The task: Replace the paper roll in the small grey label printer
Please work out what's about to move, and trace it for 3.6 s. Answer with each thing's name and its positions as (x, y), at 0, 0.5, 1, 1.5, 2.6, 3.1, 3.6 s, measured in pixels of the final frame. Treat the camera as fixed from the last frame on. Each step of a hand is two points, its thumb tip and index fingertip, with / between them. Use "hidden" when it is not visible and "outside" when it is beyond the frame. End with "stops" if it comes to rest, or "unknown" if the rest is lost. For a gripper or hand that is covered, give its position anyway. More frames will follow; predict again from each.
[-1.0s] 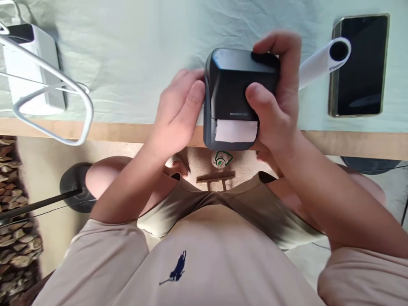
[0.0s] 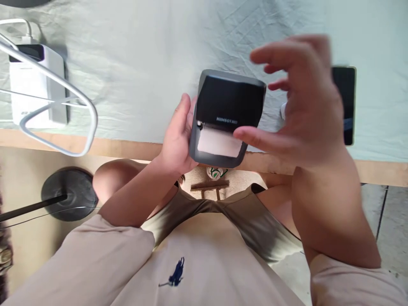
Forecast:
white paper roll with narrow core: (219, 142) (235, 120) (235, 124) (376, 53) (268, 122) stops
white paper roll with wide core: (284, 110) (284, 110) (284, 110) (284, 110) (305, 95) (331, 93) hidden
left hand: (189, 88)/(226, 112) (215, 102)/(224, 102) (217, 104)/(223, 102) (205, 94)/(220, 104) (192, 81)/(222, 86) (198, 79)/(228, 94) (207, 96)/(221, 95)
right hand: (228, 137)/(238, 68) (244, 115)/(245, 109) (239, 126)/(237, 119) (331, 86)/(348, 37) (284, 108)/(298, 84) (316, 103)/(338, 66) unknown

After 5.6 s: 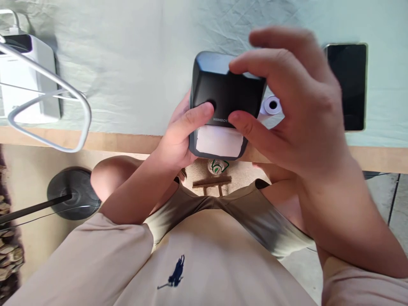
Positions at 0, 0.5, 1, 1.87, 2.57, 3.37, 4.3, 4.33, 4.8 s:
white paper roll with narrow core: (270, 106) (270, 106) (270, 106) (270, 106) (270, 106) (267, 108) (266, 111) (268, 110) (299, 92)
white paper roll with wide core: (219, 141) (217, 142) (232, 110) (384, 40) (308, 80) (322, 68) stops
left hand: (213, 92)/(228, 87) (188, 86)/(207, 76) (204, 80)/(231, 97) (195, 75)/(222, 91) (199, 76)/(220, 91) (195, 75)/(222, 93) (193, 80)/(217, 94) (192, 80)/(216, 94) (175, 77)/(214, 96)
right hand: (230, 115)/(220, 75) (233, 128)/(223, 72) (256, 77)/(255, 80) (354, 54)/(341, 32) (294, 92)/(297, 65) (252, 117)/(253, 99) (250, 119)/(257, 100) (250, 119)/(260, 97) (291, 100)/(291, 67)

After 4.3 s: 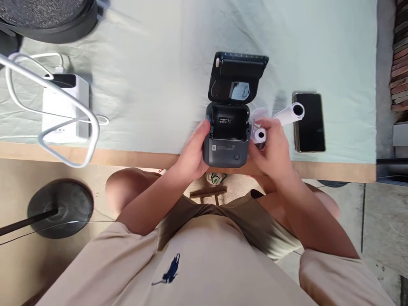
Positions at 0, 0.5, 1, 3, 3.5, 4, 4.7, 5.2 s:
small grey label printer: (228, 129) (224, 129) (225, 128) (233, 141) (231, 136) (235, 132) (235, 138) (233, 134)
white paper roll with narrow core: (259, 134) (279, 126) (275, 125) (231, 164) (230, 156) (235, 142) (242, 147) (272, 141)
left hand: (205, 114)/(223, 125) (194, 113)/(221, 126) (202, 113)/(225, 122) unknown
right hand: (246, 140)/(253, 124) (275, 131)/(273, 108) (272, 125)/(265, 110) (241, 150)/(240, 113) (249, 147)/(250, 109) (265, 135)/(272, 114) (238, 144)/(237, 124) (256, 146)/(265, 130)

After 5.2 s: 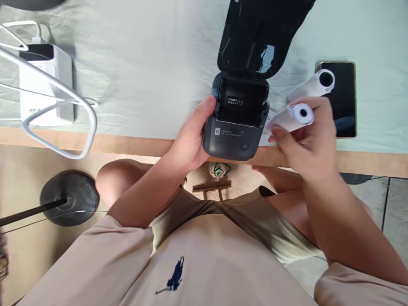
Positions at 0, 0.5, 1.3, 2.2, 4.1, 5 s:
white paper roll with narrow core: (291, 118) (281, 120) stops
white paper roll with wide core: (312, 87) (312, 86) (353, 59) (241, 123) (238, 113) (316, 93)
black smartphone: (339, 99) (339, 99) (339, 99) (339, 99) (339, 99) (329, 103)
left hand: (214, 91)/(233, 105) (214, 90)/(237, 101) (217, 91)/(234, 99) (242, 122)/(232, 98) (212, 89)/(236, 102) (224, 90)/(233, 99)
right hand: (267, 129)/(279, 110) (296, 97)/(323, 73) (306, 99)/(365, 12) (322, 74)/(339, 2) (308, 96)/(294, 88) (304, 102)/(315, 84)

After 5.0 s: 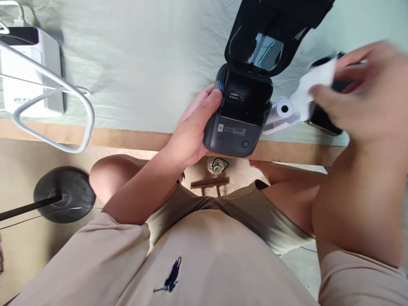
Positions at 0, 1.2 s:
white paper roll with narrow core: (280, 113) (258, 94)
black smartphone: (328, 98) (349, 73)
left hand: (221, 80)/(230, 90) (229, 83)/(232, 83)
right hand: (303, 96)/(315, 78) (258, 101)/(245, 70)

